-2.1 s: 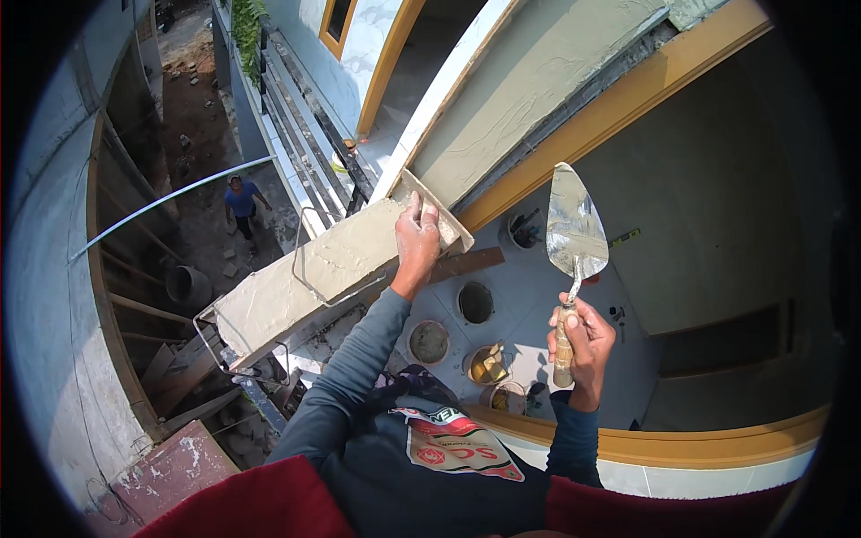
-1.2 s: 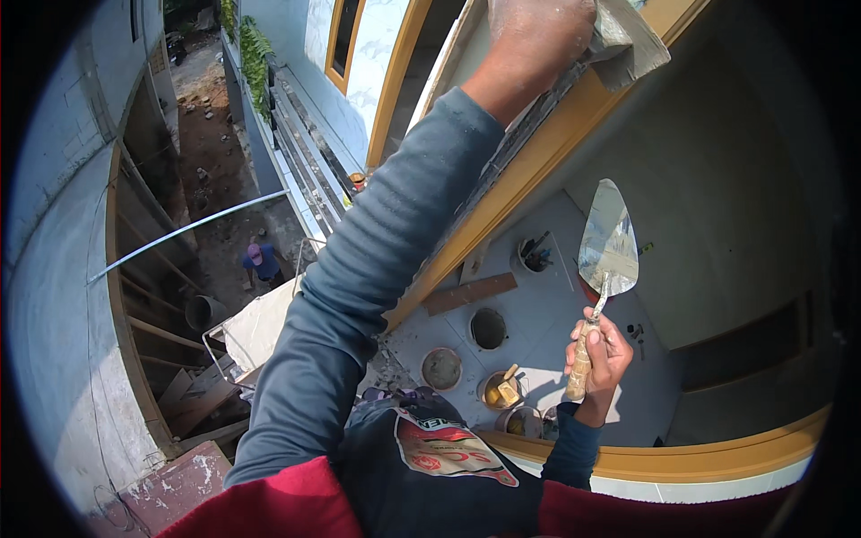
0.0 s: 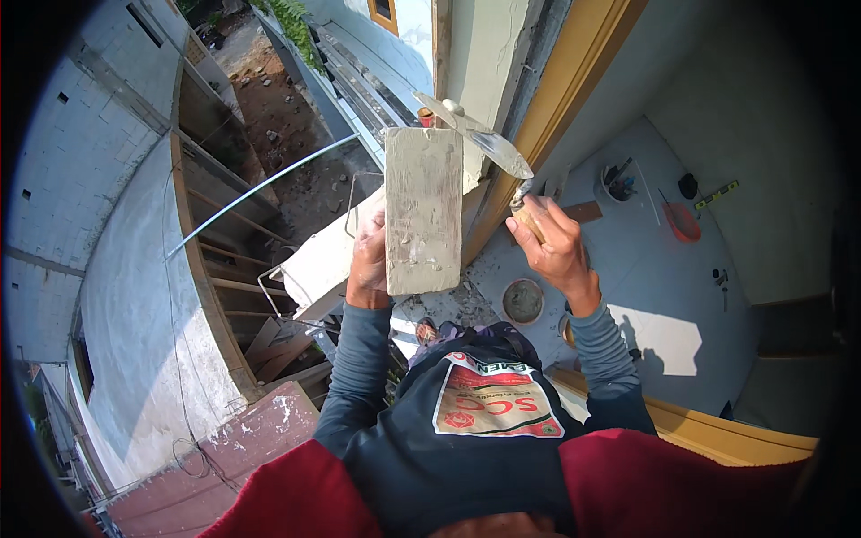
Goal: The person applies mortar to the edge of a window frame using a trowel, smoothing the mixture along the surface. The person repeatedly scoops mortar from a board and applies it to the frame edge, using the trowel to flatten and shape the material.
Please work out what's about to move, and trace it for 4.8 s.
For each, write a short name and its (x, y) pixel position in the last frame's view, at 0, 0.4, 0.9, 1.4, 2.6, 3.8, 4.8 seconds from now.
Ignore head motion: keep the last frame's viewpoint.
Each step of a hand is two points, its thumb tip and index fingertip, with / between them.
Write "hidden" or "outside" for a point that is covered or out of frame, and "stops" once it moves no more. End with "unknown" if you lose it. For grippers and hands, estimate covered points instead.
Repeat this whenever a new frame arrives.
pointed metal trowel with wooden handle: (498, 151) (475, 121) (521, 125) (448, 199) (507, 242) (502, 160) (446, 216)
rectangular plastering float: (424, 210) (366, 240) (383, 235) (409, 211) (399, 188) (409, 236) (375, 250)
left hand: (391, 218)/(407, 191) (348, 248)/(363, 223) (367, 237)/(380, 211) (385, 209)/(406, 192) (384, 198)/(397, 178) (385, 232)/(402, 212) (354, 250)/(367, 227)
right hand: (507, 225)/(518, 203) (458, 177)/(463, 163) (513, 198)/(514, 176) (472, 263)/(477, 239) (548, 296)/(547, 268) (505, 215)/(502, 208) (494, 227)/(474, 241)

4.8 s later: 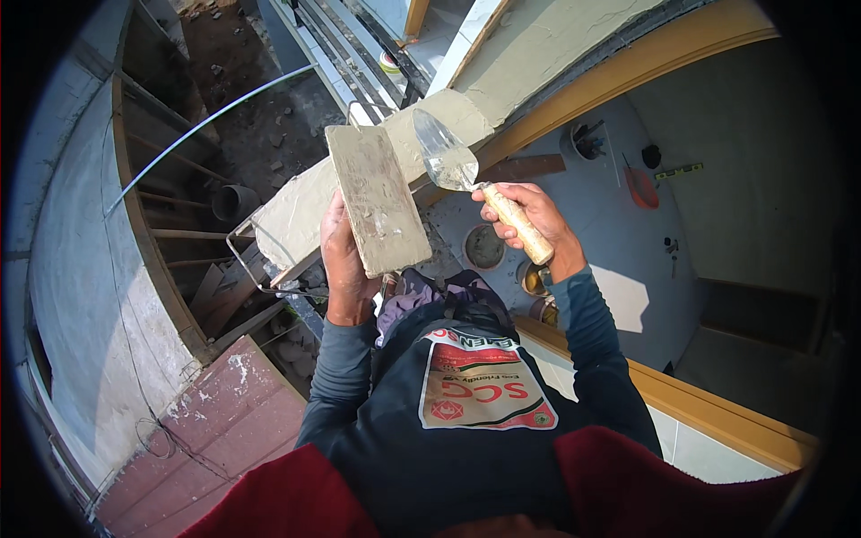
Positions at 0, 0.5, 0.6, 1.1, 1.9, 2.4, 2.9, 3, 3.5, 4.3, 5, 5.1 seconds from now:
pointed metal trowel with wooden handle: (451, 163) (462, 138) (461, 131) (478, 143) (460, 148) (504, 126) (551, 92) (570, 80) (625, 60) (527, 111) (535, 103) (561, 84)
rectangular plastering float: (378, 199) (381, 196) (381, 196) (369, 200) (390, 196) (431, 185) (459, 176) (472, 170) (466, 176) (447, 183) (461, 170) (473, 157)
left hand: (354, 199)/(366, 170) (357, 196)/(370, 168) (355, 198)/(370, 168) (343, 202)/(360, 172) (366, 191)/(378, 165) (415, 175)/(422, 153) (441, 171)/(443, 148) (456, 168)/(459, 144) (450, 172)/(449, 147) (433, 180)/(433, 155) (452, 164)/(448, 142) (463, 151)/(455, 129)
right hand: (505, 181)/(479, 193) (502, 163)/(477, 174) (502, 155)/(477, 165) (523, 172)/(496, 179) (508, 170)/(482, 182) (505, 178)/(513, 176) (556, 156)/(556, 159) (576, 148)/(573, 149) (618, 139)/(607, 122) (508, 179)/(512, 162) (534, 164)/(536, 154) (555, 155)/(557, 140)

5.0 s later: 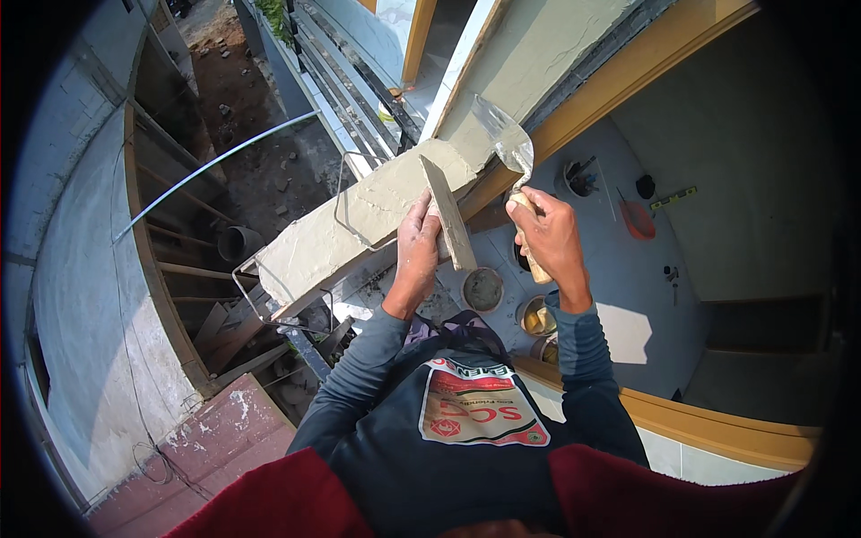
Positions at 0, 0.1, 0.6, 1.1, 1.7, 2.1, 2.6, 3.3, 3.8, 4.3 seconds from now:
pointed metal trowel with wooden handle: (513, 145) (535, 124) (619, 150) (625, 174) (636, 183) (644, 188) (661, 190) (657, 195) (645, 186) (563, 211)
rectangular plastering float: (448, 214) (459, 201) (478, 164) (474, 158) (485, 147) (505, 123) (554, 74) outside outside (399, 197)
left hand: (438, 208)/(436, 187) (448, 195)/(442, 175) (473, 161)/(453, 145) (470, 157)/(449, 138) (482, 146)/(459, 125) (500, 122)/(473, 102) (544, 66)/(509, 47) outside unknown
right hand: (514, 204)/(517, 193) (532, 193)/(535, 179) (601, 235)/(605, 205) (606, 254)/(610, 226) (613, 262)/(618, 233) (621, 263)/(625, 235) (632, 261)/(638, 234) (624, 258)/(631, 233) (617, 249)/(621, 225) (571, 280)/(573, 254)

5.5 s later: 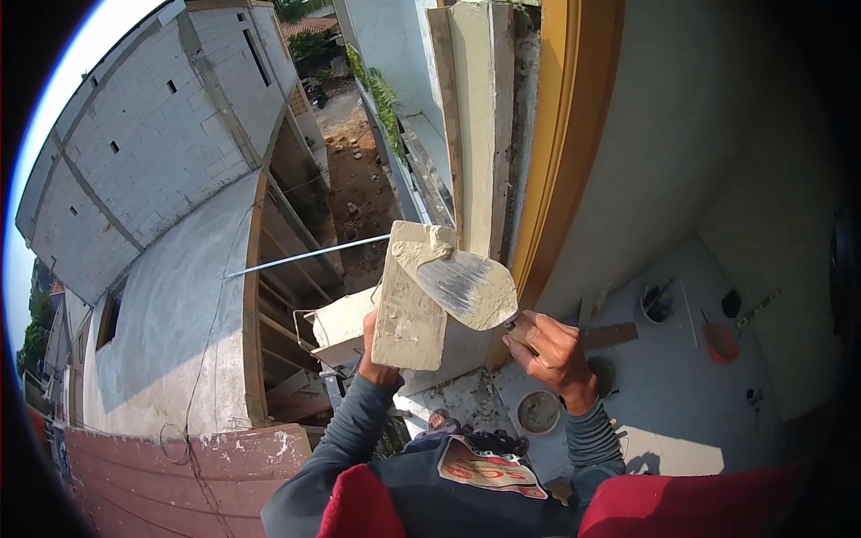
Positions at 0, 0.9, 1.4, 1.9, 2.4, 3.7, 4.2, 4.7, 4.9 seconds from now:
pointed metal trowel with wooden handle: (478, 293) (445, 269) (461, 273) (515, 96) (515, 80) (494, 72) (542, 84) (493, 73) (532, 88)
rectangular plastering float: (412, 299) (346, 351) (352, 352) (362, 348) (352, 351) stops
left hand: (390, 307)/(409, 291) (324, 354)/(341, 338) (330, 350)/(350, 333) (343, 348)/(364, 335) (329, 350)/(350, 332) (323, 349)/(347, 326) stops
right hand: (514, 340)/(520, 324) (465, 311)/(473, 299) (472, 315)/(480, 304) (475, 173)/(494, 157) (485, 137)/(483, 133) (468, 125)/(467, 124) (480, 143)/(485, 131) (460, 128)/(470, 121) (480, 143)/(487, 135)

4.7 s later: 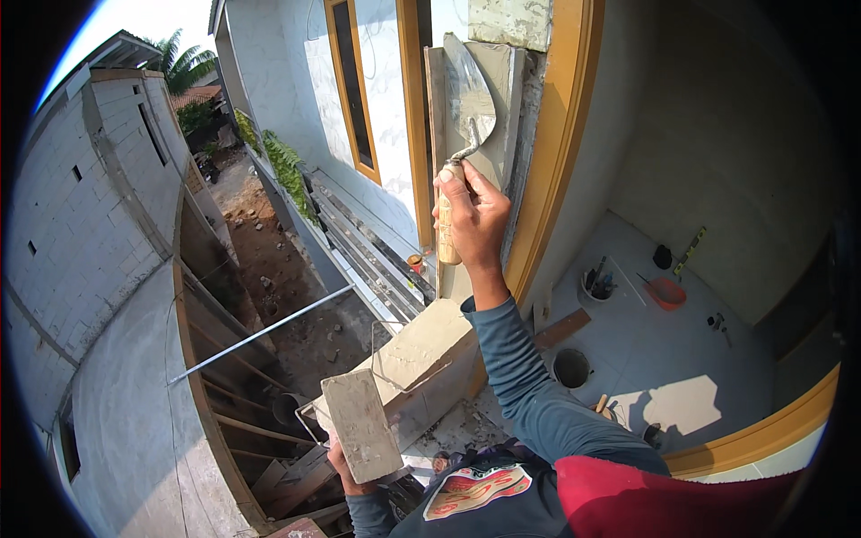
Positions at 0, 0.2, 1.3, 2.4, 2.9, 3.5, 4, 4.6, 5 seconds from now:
pointed metal trowel with wooden handle: (471, 114) (517, 127) (471, 159) (546, 159) (478, 135) (476, 166) (429, 325) (499, 341) (469, 358)
rectangular plastering float: (361, 425) (360, 427) (358, 437) (370, 440) (367, 438) (368, 433) (406, 390) (389, 360) (392, 360)
left hand: (337, 431)/(350, 404) (334, 434)/(347, 407) (333, 447)/(345, 419) (345, 449)/(354, 421) (344, 448)/(351, 418) (344, 445)/(349, 417) (378, 403)/(394, 381) (371, 362)/(396, 341) (379, 364)/(395, 345)
right hand: (448, 173)/(446, 164) (477, 186)/(473, 176) (450, 221)/(446, 215) (499, 222)/(493, 209) (466, 192)/(457, 188) (457, 224)/(451, 223) (512, 346)/(477, 358) (544, 393)/(527, 390) (505, 402)/(503, 380)

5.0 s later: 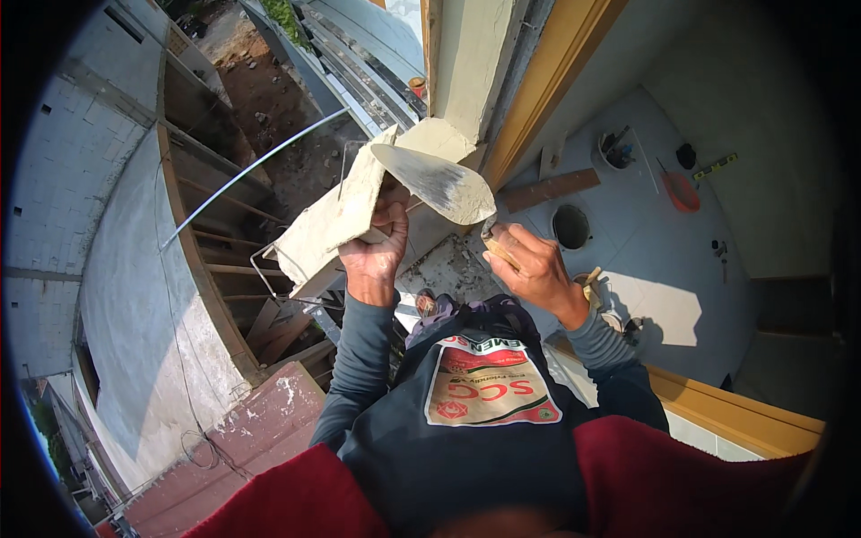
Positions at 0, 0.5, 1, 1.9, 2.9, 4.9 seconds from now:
pointed metal trowel with wooden handle: (457, 195) (487, 248) (502, 136) (518, 74) (542, 82) (468, 171)
rectangular plastering float: (361, 191) (371, 191) (398, 239) (352, 258) (371, 248) (376, 251)
left hand: (345, 195)/(365, 173) (349, 205)/(367, 180) (374, 245)/(376, 219) (319, 263)/(341, 234) (348, 250)/(368, 229) (348, 250)/(367, 228)
right hand: (494, 257)/(495, 230) (541, 292)/(543, 273) (516, 206)/(526, 184) (505, 152)/(504, 128) (541, 154)/(540, 133) (509, 192)/(493, 202)

